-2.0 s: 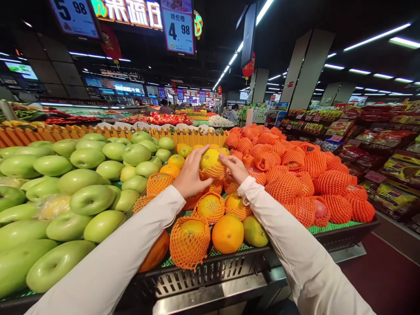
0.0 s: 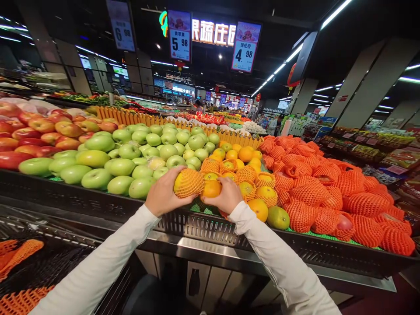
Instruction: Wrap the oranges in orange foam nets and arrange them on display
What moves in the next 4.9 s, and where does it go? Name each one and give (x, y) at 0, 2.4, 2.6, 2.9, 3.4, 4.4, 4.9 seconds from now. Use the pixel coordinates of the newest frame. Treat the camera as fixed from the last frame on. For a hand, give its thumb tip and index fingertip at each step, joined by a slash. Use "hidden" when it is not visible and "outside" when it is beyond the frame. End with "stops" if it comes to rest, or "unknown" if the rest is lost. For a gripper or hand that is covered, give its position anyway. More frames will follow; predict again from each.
orange in foam net: (188, 183) (213, 198) stops
orange with greenish patch: (211, 186) (248, 173) (252, 176) (257, 176) stops
orange foam net: hidden hidden (201, 122) (255, 140) (252, 150) (255, 175) (255, 177)
right hand: (202, 200)/(215, 181) (245, 177)/(247, 168) (251, 180)/(248, 169) (253, 185)/(254, 168) (260, 179)/(249, 166) (258, 164)/(263, 171) (258, 165)/(257, 166)

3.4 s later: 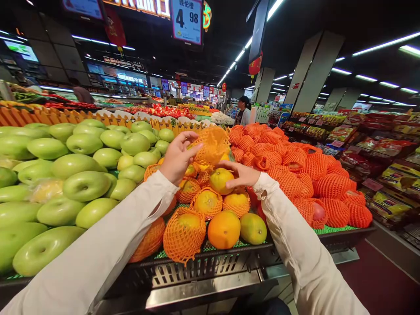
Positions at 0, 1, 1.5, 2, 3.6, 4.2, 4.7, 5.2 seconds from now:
orange with greenish patch: (222, 180) (223, 181) (221, 179) (225, 177) (266, 147) (256, 149) (248, 151) (227, 158)
orange foam net: (210, 145) (221, 176) (220, 180) (223, 181) (267, 154) (257, 153) (249, 153) (228, 161)
left hand: (202, 145)/(196, 138) (216, 174)/(212, 173) (210, 180)/(212, 178) unknown
right hand: (225, 185)/(213, 166) (223, 162)/(232, 168) (220, 166)/(221, 165) (226, 181)/(229, 167) (284, 143)/(262, 143) unknown

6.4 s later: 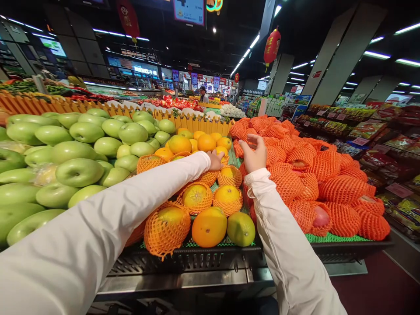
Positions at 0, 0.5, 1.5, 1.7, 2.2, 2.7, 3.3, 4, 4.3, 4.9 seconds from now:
green-skinned orange: (241, 228) (244, 229) (189, 161) (184, 161) stops
large bare orange: (209, 227) (209, 227) (209, 227) (210, 228) (219, 227) (202, 148) (198, 154) stops
orange in foam net: (228, 199) (228, 199) (228, 199) (228, 199) (228, 199) (228, 199) (231, 200) (235, 227) stops
orange in foam net: (196, 198) (196, 198) (196, 198) (196, 198) (196, 198) (196, 198) (196, 198) (199, 202) (201, 199) (205, 212)
orange in foam net: (229, 178) (229, 178) (229, 178) (229, 178) (229, 178) (229, 178) (229, 178) (229, 178) (225, 183) (232, 194)
left hand: (224, 165)/(221, 156) (250, 245)/(247, 220) (199, 171)/(198, 159) (224, 223)/(215, 203) (215, 237)/(233, 228) (206, 156)/(215, 148) (233, 218)/(228, 187) (218, 214)/(220, 193) (192, 217)/(210, 189) (209, 210)/(225, 197)
right hand: (240, 140)/(246, 137) (241, 140)/(243, 140) (240, 142)/(238, 143) (240, 142)/(237, 144) (239, 142)/(237, 144) (239, 142)/(237, 143) (239, 141)/(238, 143) (224, 167)/(231, 166) (226, 203)/(227, 170) (229, 206)/(225, 184)

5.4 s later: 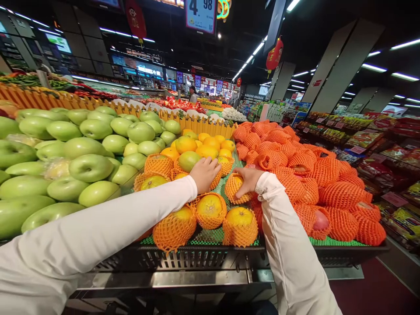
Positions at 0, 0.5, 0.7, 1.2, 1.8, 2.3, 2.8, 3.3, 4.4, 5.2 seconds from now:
orange with greenish patch: (224, 164) (224, 164) (225, 164) (225, 164) (233, 175) (233, 175) (233, 175) (233, 175) hidden hidden
orange foam net: (224, 168) (224, 168) (225, 169) (225, 169) (233, 177) (233, 177) (233, 177) (233, 177) hidden hidden
green-skinned orange: (189, 161) (189, 161) (189, 161) (189, 161) (190, 158) (191, 159) (202, 164) (205, 164) (201, 164) hidden
large bare orange: (207, 153) (207, 153) (207, 153) (207, 153) (207, 153) (211, 161) (229, 139) (227, 142) (217, 163) (202, 152)
left hand: (211, 187)/(219, 166) (209, 185)/(219, 169) (204, 190)/(220, 174) (199, 194)/(223, 176) (200, 165)/(193, 155) (195, 171)/(192, 150) (209, 160)/(206, 156) (212, 161)/(208, 156) (199, 174)/(210, 160) (206, 166)/(205, 142)
right hand: (237, 199)/(231, 178) (227, 173)/(232, 164) (230, 164)/(230, 149) (224, 177)/(221, 160) (227, 169)/(232, 157) (212, 166)/(227, 156) (243, 131)/(231, 142) (239, 129)/(227, 145) (220, 173)/(220, 158) (202, 156)/(206, 144)

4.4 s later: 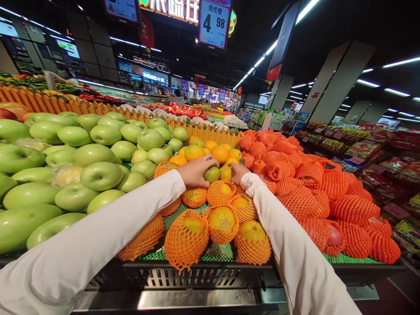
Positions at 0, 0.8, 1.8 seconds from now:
large bare orange: (226, 172) (215, 162) (229, 173)
left hand: (209, 184)/(219, 170) (217, 176)/(217, 152) (213, 182)/(216, 166)
right hand: (228, 182)/(227, 167) (213, 165)/(216, 154) (235, 148)/(237, 149)

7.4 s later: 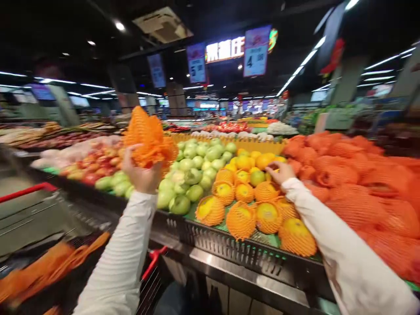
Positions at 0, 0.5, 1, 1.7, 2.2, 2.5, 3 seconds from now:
bunch of orange foam nets: (148, 140) (250, 158) (242, 158) (236, 171) (234, 167) stops
orange foam net: hidden hidden (259, 162) (289, 152) (296, 163) stops
orange foam net: hidden hidden hidden hidden (259, 171) (261, 167) (234, 157)
left hand: (162, 153)/(147, 146) (247, 170)/(245, 156) (242, 155)/(235, 145) (238, 153)/(233, 146) (258, 169)/(261, 166) (255, 163)/(254, 164) (235, 153)/(230, 146)
right hand: (267, 169)/(268, 167) (276, 163)/(277, 160) (265, 165)/(268, 173) (293, 154)/(296, 157) (269, 164)/(260, 161) (267, 161)/(264, 162) (258, 182)/(262, 171)

